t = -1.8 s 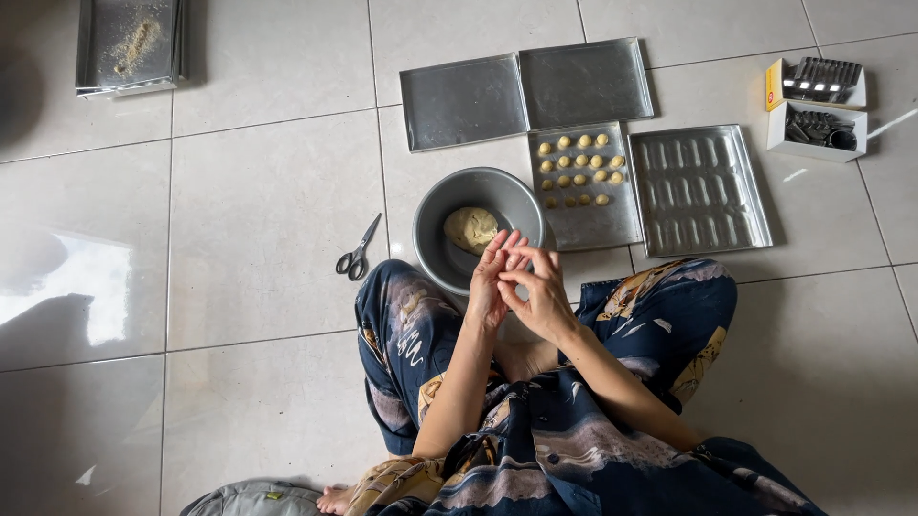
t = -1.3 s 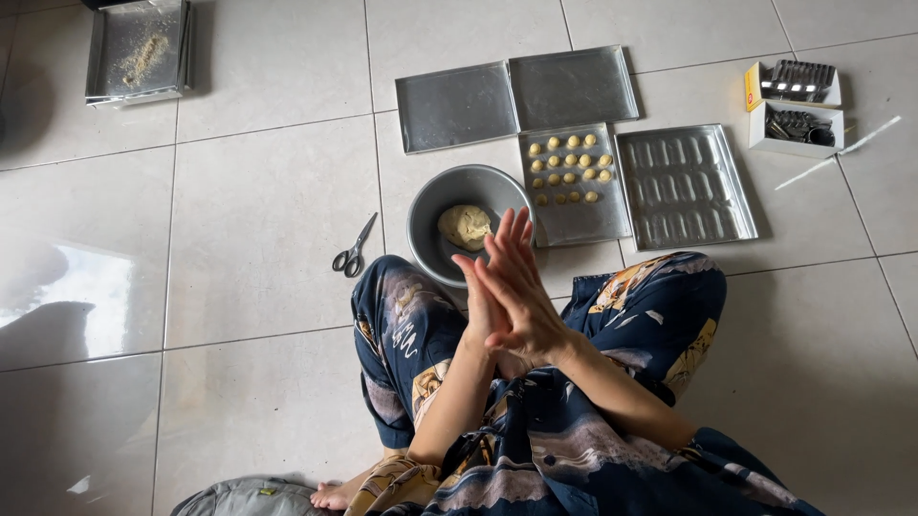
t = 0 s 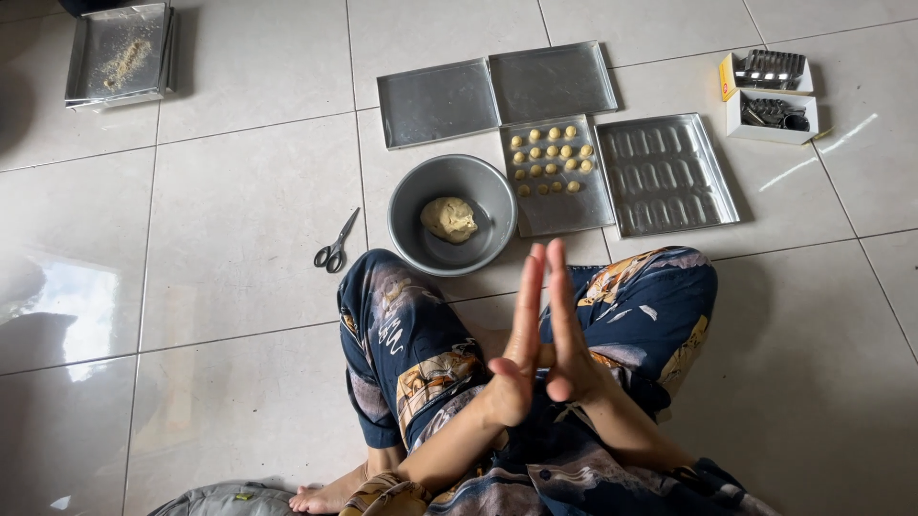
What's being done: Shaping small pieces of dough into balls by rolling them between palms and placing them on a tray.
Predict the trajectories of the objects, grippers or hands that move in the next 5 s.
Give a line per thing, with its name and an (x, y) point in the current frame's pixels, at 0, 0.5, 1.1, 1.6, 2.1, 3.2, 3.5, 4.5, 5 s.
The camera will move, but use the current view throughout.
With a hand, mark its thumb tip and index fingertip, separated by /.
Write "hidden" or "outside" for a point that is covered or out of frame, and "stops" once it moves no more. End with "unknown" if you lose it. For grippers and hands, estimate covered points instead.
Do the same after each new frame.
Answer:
small yellow dough ball: hidden (563, 350) (540, 383) (535, 370) (544, 351) hidden hidden (549, 306) hidden
left hand: (495, 368)/(535, 262) (529, 378)/(559, 269) (492, 394)/(531, 246) (474, 383)/(522, 242) (480, 389)/(532, 234) (469, 317)/(539, 203) (451, 294)/(519, 188) (495, 307)/(548, 221) (511, 272)/(546, 219)
right hand: (566, 397)/(552, 278) (593, 413)/(594, 273) (582, 458)/(580, 317) (552, 474)/(543, 349) (539, 433)/(548, 298) (541, 406)/(534, 270) (527, 425)/(511, 304) (545, 362)/(553, 225) (517, 407)/(511, 271)

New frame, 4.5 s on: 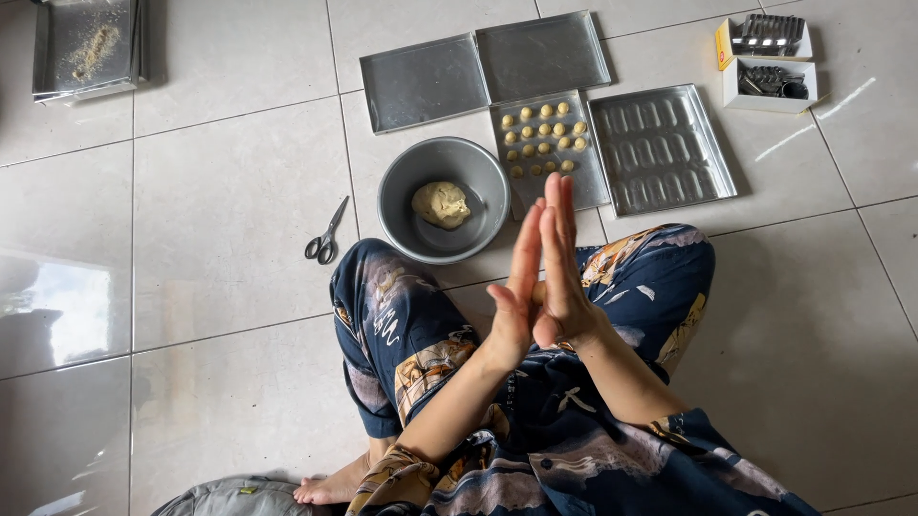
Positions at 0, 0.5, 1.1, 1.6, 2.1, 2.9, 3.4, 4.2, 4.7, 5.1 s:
small yellow dough ball: (539, 292) hidden hidden hidden hidden hidden (514, 276) (556, 208) (582, 164) (582, 164)
left hand: (484, 295)/(537, 205) (500, 259)/(534, 204) (433, 268)/(499, 193) (476, 275)/(528, 230) (465, 230)/(513, 192) (454, 336)/(460, 240) (482, 227)/(495, 218) (461, 250)/(471, 239) (437, 230)/(427, 212) (449, 234)/(452, 190)
right hand: (537, 349)/(541, 209) (510, 394)/(499, 257) (504, 354)/(486, 236) (497, 335)/(488, 206) (474, 388)/(440, 271) (474, 335)/(448, 230) (511, 259)/(505, 261) (578, 196)/(579, 167) (481, 191)/(475, 179) (461, 216)/(459, 218)

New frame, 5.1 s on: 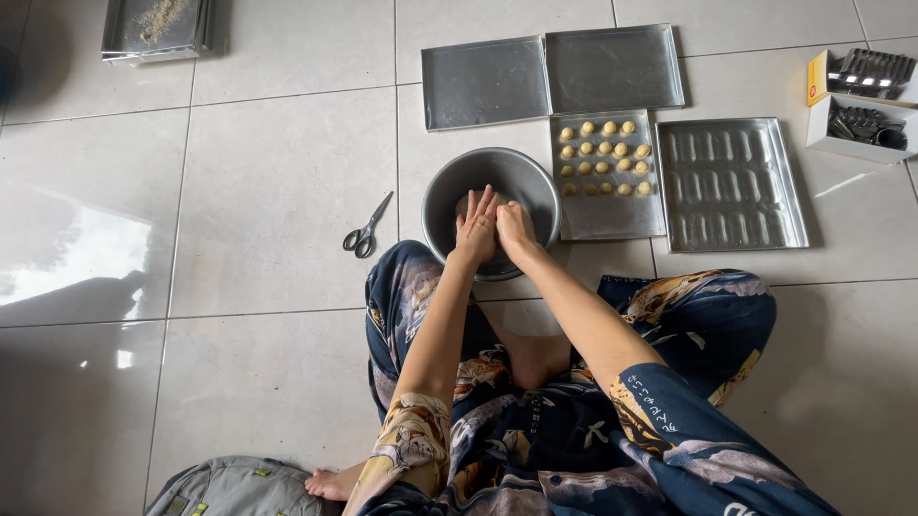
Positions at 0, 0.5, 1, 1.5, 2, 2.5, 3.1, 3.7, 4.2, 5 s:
small yellow dough ball: hidden hidden (505, 233) (505, 233) (515, 246) (550, 313) (565, 309) hidden hidden hidden
left hand: (488, 239)/(497, 194) (499, 233)/(499, 199) (492, 237)/(503, 203) (488, 233)/(496, 196) (476, 212)/(532, 193) (522, 258)/(588, 235) (544, 254)/(568, 227) (473, 292)/(543, 208) (468, 328)/(531, 211) (461, 343)/(524, 206)
right hand: (502, 222)/(500, 223) (504, 227)/(505, 226) (504, 238)/(506, 233) (502, 238)/(504, 230) (517, 249)/(520, 234) (589, 312)/(619, 222) (582, 367)/(583, 286) (497, 423)/(501, 325) (527, 420)/(533, 285) (539, 472)/(536, 332)

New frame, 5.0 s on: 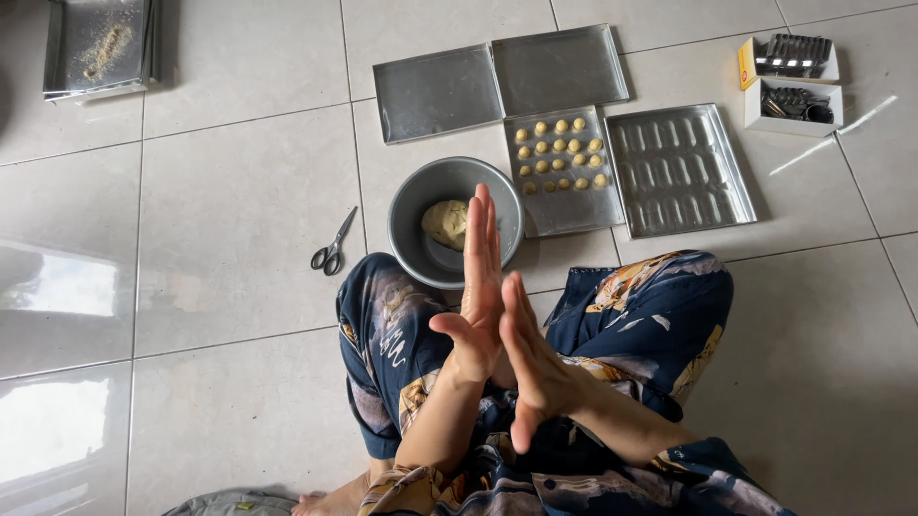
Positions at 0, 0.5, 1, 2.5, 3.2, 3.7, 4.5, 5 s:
left hand: (429, 334)/(478, 196) (448, 333)/(497, 198) (495, 306)/(541, 205) (493, 272)/(526, 198) (430, 294)/(504, 201) (417, 335)/(491, 204) (436, 325)/(498, 210) (456, 326)/(520, 215)
right hand: (521, 453)/(503, 317) (515, 406)/(513, 276) (533, 360)/(545, 228) (510, 425)/(499, 314) (505, 446)/(466, 356) (504, 428)/(501, 314) (514, 427)/(502, 313) (526, 383)/(530, 258)

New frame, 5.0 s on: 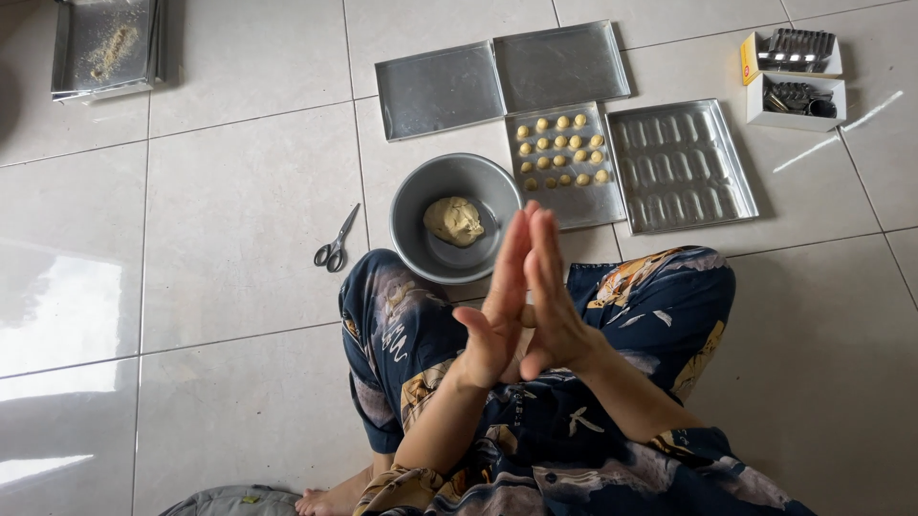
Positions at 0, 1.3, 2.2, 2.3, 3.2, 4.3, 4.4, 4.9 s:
small yellow dough ball: (528, 315) (538, 302) (536, 298) (556, 309) hidden (551, 307) (548, 306) (534, 304)
left hand: (453, 321)/(519, 211) (479, 312)/(530, 213) (448, 278)/(529, 192) (490, 298)/(565, 218) (502, 281)/(550, 217) (513, 267)/(576, 226) (476, 256)/(549, 198) (446, 265)/(521, 194)
right hand: (524, 379)/(529, 254) (542, 333)/(542, 205) (517, 346)/(519, 219) (571, 348)/(580, 194) (519, 371)/(516, 242) (559, 355)/(549, 210) (499, 378)/(495, 270) (503, 401)/(486, 282)

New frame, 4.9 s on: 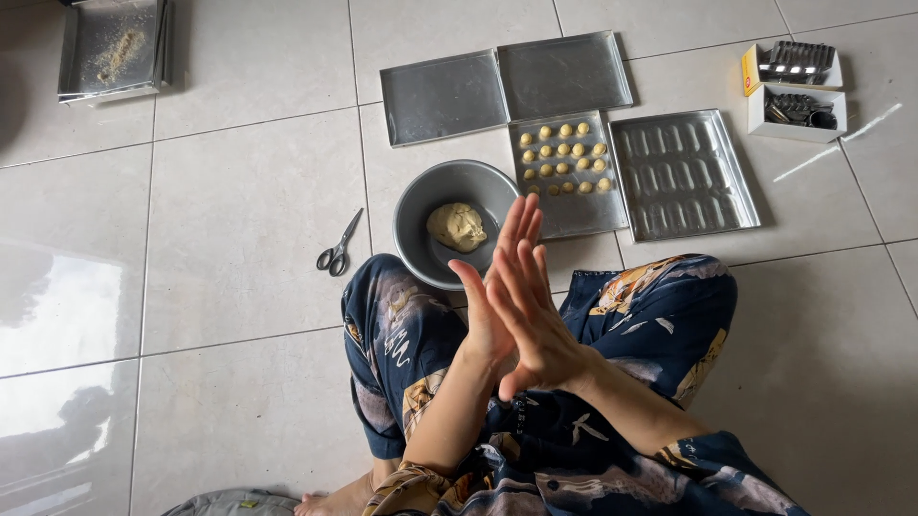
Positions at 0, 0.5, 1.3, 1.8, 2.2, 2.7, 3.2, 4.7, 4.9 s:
small yellow dough ball: (534, 306) (521, 304) (513, 277) (512, 284) (510, 290) (508, 298) hidden hidden (522, 294)
left hand: (447, 266)/(521, 198) (440, 269)/(517, 201) (485, 235)/(532, 211) (438, 241)/(492, 186) (441, 240)/(509, 188) (490, 224)/(543, 209) (503, 255)/(542, 218) (469, 237)/(488, 216) (469, 244)/(480, 226)
right hand: (502, 403)/(486, 284) (513, 362)/(497, 237) (572, 307)/(521, 177) (487, 339)/(472, 233) (490, 346)/(481, 237) (503, 337)/(499, 221) (507, 360)/(502, 230) (524, 257)/(490, 257) (526, 280)/(515, 277)

